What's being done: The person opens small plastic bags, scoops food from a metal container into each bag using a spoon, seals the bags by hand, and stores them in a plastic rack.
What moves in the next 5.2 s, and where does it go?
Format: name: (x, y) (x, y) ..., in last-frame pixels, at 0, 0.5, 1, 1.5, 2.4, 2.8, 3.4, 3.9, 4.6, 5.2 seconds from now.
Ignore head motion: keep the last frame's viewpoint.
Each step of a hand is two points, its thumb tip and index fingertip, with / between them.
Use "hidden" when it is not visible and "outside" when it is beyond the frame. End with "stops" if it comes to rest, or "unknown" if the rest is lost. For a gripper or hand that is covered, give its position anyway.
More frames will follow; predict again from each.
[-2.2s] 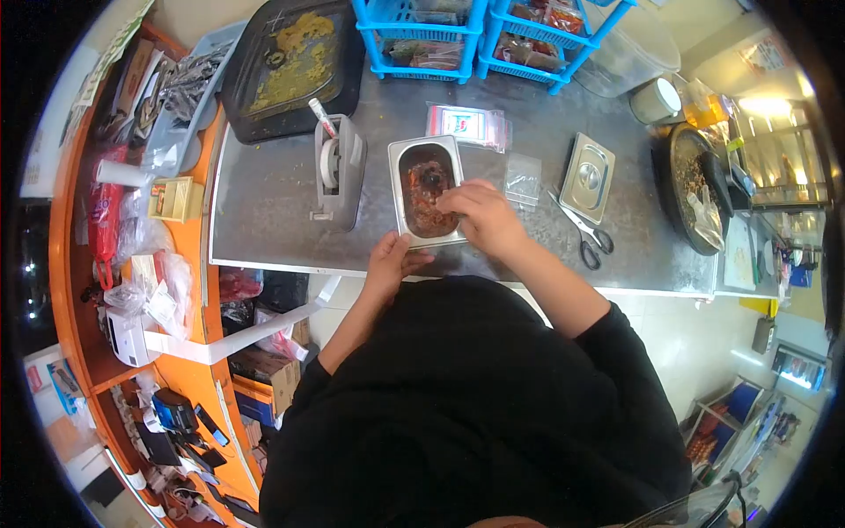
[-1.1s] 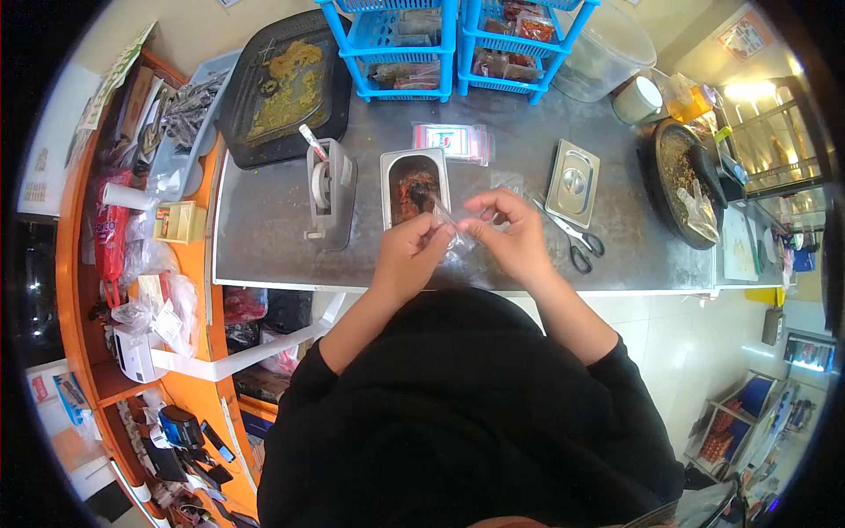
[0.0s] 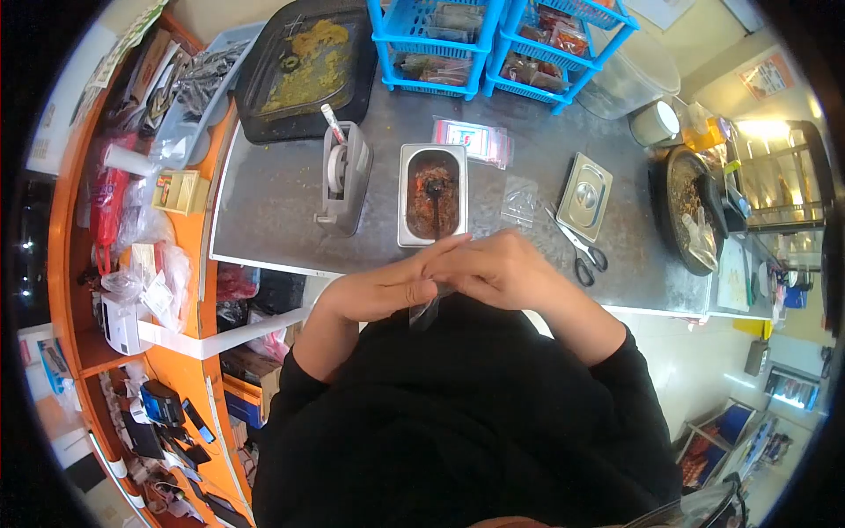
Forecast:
black long-handled spoon: (436, 211) (426, 200) (425, 194) (430, 175) (454, 203) (489, 188) (504, 181) (521, 153) (524, 160) (475, 202)
small clear zip bag: (424, 306) (357, 220) (376, 226) (378, 221) (383, 224) (375, 222) (367, 206) (402, 193) (407, 192) (412, 191)
left hand: (437, 290)/(462, 242) (386, 233)/(339, 197) (403, 241)/(376, 208) (401, 242)/(366, 201) (405, 244)/(371, 205) (400, 236)/(355, 199) (405, 216)/(342, 179) (432, 206)/(376, 155) unknown
right hand: (455, 281)/(442, 272) (442, 222)/(429, 203) (422, 242)/(409, 228) (441, 185)/(432, 176) (450, 189)/(448, 188) (497, 169)/(495, 167) (518, 163)/(515, 161) (555, 132)/(552, 122) (545, 155)/(548, 149) (479, 200)/(451, 181)

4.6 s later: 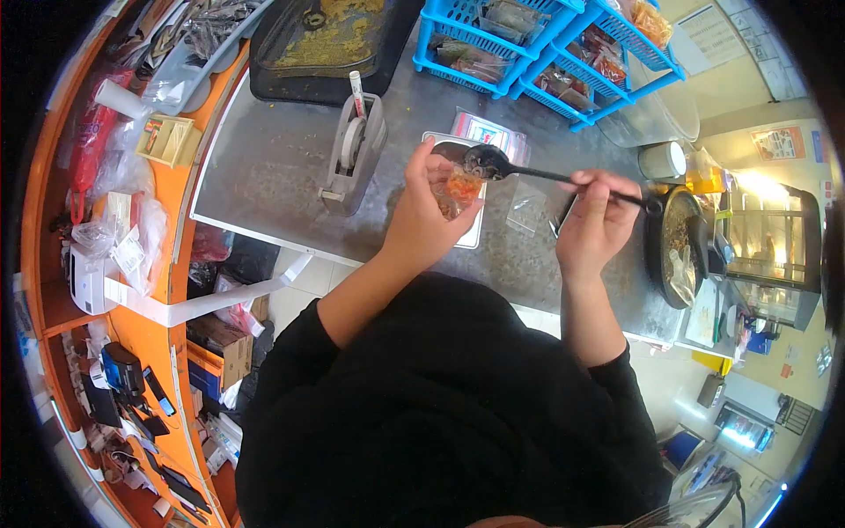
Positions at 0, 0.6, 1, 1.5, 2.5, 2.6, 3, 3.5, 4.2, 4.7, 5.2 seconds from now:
black long-handled spoon: (558, 178) (499, 198) (464, 210) (427, 224) stops
small clear zip bag: (450, 189) (455, 189) (454, 192) (470, 177) (499, 206) (500, 203) (500, 208) (494, 203) (537, 145) (555, 76) hidden
right hand: (599, 187)/(602, 182) (510, 208)/(489, 185) (516, 202)/(495, 174) (474, 210)/(486, 175) (535, 186)/(533, 178) (535, 186)/(532, 179) (526, 186)/(523, 179) (511, 178)/(507, 173) (544, 151)/(541, 152) (554, 74)/(550, 78) (530, 43)/(536, 38)

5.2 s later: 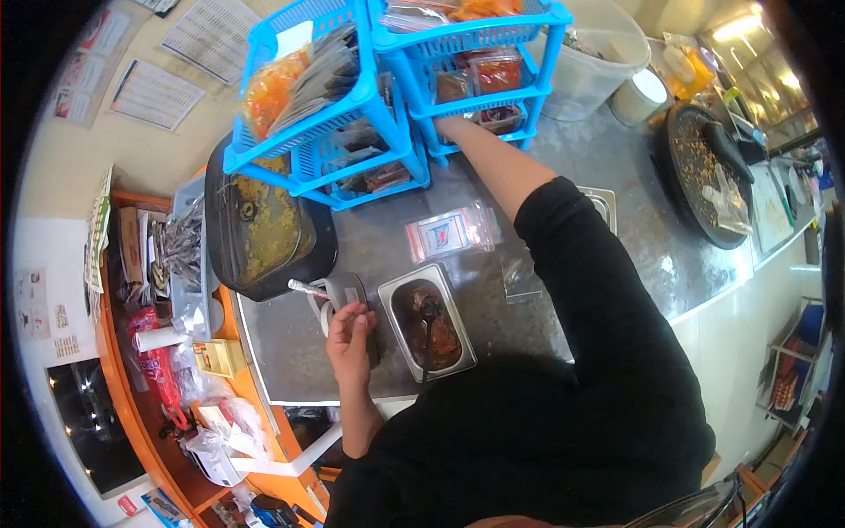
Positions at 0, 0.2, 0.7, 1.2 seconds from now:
rectangular steel lid: (599, 209) (599, 209) (590, 228) (533, 234)
left hand: (360, 317)/(355, 303) (358, 324)/(354, 310) (391, 349)/(399, 349) (416, 361)/(423, 357)
right hand: (409, 107)/(413, 92) (411, 109)/(415, 95) (582, 207)/(593, 206) (533, 266)/(541, 266)

